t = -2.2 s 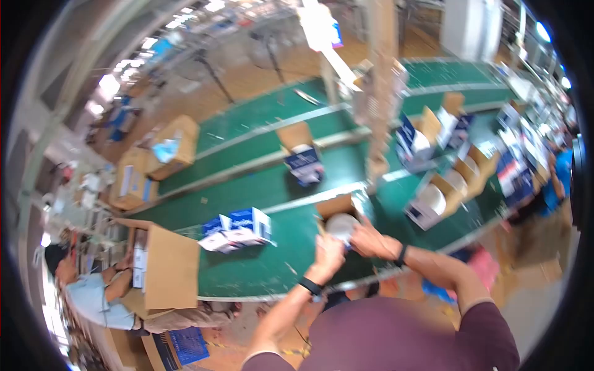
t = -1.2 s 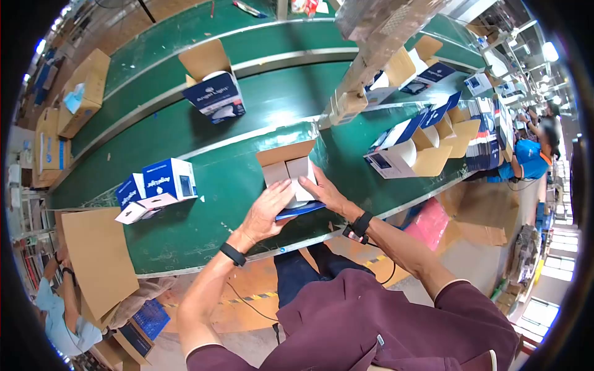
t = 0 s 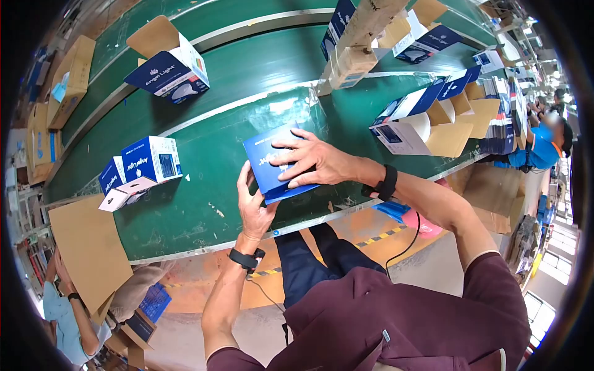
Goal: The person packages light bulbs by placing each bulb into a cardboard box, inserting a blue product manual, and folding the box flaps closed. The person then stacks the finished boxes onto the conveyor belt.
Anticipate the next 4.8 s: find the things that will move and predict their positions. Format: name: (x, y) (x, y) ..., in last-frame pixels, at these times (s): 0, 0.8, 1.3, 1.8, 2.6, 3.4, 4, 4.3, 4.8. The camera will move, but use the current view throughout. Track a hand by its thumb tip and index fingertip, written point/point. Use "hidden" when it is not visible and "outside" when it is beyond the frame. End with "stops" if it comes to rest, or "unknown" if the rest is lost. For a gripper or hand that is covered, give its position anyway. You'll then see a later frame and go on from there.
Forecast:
blue and white light bulb box: (280, 165) (282, 165) (272, 159) (272, 156) (158, 167) stops
blue and white light bulb box: (170, 69) (170, 69) (170, 69) (170, 69) (109, 95) (186, 166) (302, 212) (297, 204) (273, 200)
blue and white light bulb box: (344, 39) (344, 39) (344, 39) (344, 39) (344, 39) (290, 147) (386, 139) stops
left hand: (285, 193)/(273, 176) (278, 199)/(274, 180) (257, 177)/(247, 169) (252, 150)/(223, 139) (114, 114)/(112, 108) (200, 203)/(195, 193) (250, 238)/(197, 221) (239, 216)/(236, 193) (234, 206)/(254, 198)
right hand: (296, 187)/(286, 184) (312, 192)/(295, 177) (294, 172)/(300, 148) (278, 160)/(282, 137) (160, 163)/(174, 138) (317, 173)/(306, 164) (440, 205)/(446, 189) (281, 295)/(278, 274) (289, 223)/(286, 209)

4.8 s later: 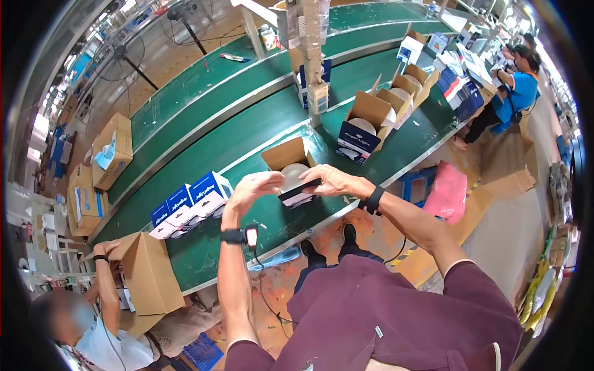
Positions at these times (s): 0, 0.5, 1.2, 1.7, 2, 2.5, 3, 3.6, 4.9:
blue and white light bulb box: (294, 178) (304, 176) (307, 177) (303, 169) (299, 172) (298, 174) (303, 174) (300, 180) (300, 181)
left hand: (270, 175)/(282, 175) (306, 181)/(311, 183) (321, 183)/(313, 185) (308, 186)/(294, 159) (304, 197)/(293, 169) (307, 202)/(304, 196) (302, 202)/(298, 196) (304, 207)/(309, 191) (298, 210)/(289, 191)
right hand: (308, 192)/(305, 185) (309, 185)/(312, 165) (316, 187)/(319, 159) (308, 178)/(308, 149) (309, 199)/(304, 166) (321, 198)/(325, 196) (317, 179)/(312, 175) (315, 161)/(310, 166) (323, 182)/(311, 179)

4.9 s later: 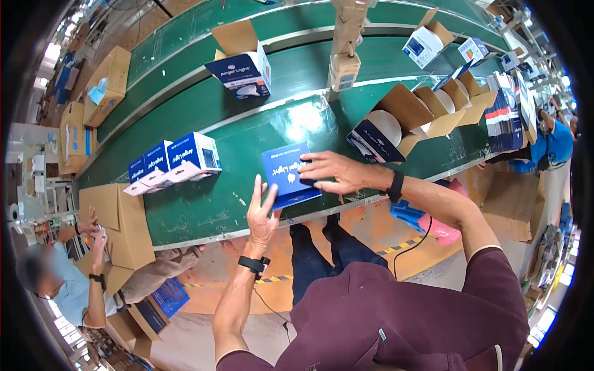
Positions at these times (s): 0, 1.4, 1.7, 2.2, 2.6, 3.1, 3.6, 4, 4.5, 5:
blue and white light bulb box: (194, 157) (194, 157) (194, 157) (194, 157) (194, 157) (182, 162) (136, 150) (105, 160) stops
blue and white light bulb box: (291, 174) (283, 172) (294, 167) (281, 159) (212, 146) (204, 146) (155, 138) (118, 143) stops
blue and white light bulb box: (241, 70) (241, 70) (241, 70) (241, 70) (241, 70) (241, 70) (241, 70) (241, 70) (160, 93) (274, 169)
blue and white light bulb box: (161, 166) (161, 166) (161, 166) (161, 166) (161, 166) (151, 167) (124, 151) (95, 171) stops
blue and white light bulb box: (139, 175) (139, 175) (139, 175) (139, 175) (139, 175) (132, 175) (113, 160) (87, 182) stops
left hand: (281, 205)/(275, 184) (285, 192)/(267, 175) (292, 187)/(274, 173) (268, 158)/(267, 152) (172, 110)/(146, 109) (130, 167)/(132, 172) (98, 143)/(94, 146) (121, 135)/(119, 131) (192, 118)/(188, 109) (213, 169)/(206, 151)
right hand: (317, 187)/(304, 179) (316, 207)/(300, 189) (299, 170)/(317, 144) (290, 163)/(301, 140) (220, 149)/(233, 128) (202, 148)/(216, 133) (153, 142)/(170, 130) (141, 149)/(150, 147) (199, 120)/(228, 89) (298, 127)/(284, 108)

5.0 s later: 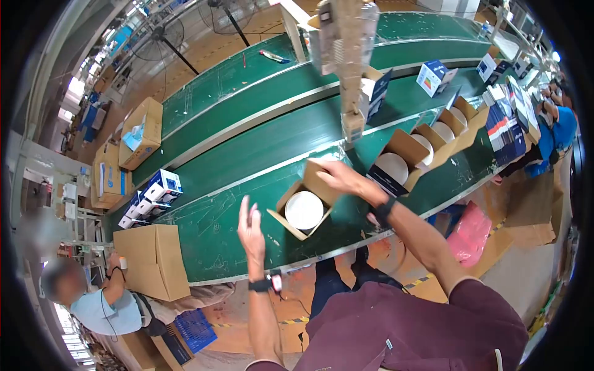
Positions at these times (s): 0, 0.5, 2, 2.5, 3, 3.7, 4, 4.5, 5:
blue and white light bulb box: (304, 208) (305, 227) (300, 209) (299, 212) (302, 211) (298, 207) (302, 205) (304, 212) (305, 218)
left hand: (254, 212)/(247, 198) (309, 224)/(320, 218) (307, 229)/(307, 229) (179, 174)/(173, 169) (305, 240)/(297, 223) (306, 240)/(303, 233) (306, 239)/(305, 226) (293, 237)/(293, 220) (287, 239)/(281, 224)
right hand: (320, 176)/(308, 161) (329, 249)/(323, 230) (310, 231)/(318, 216) (307, 224)/(318, 224) (307, 246)/(295, 212) (307, 214)/(303, 194) (308, 212)/(304, 196) (294, 232)/(278, 213) (304, 230)/(293, 227)

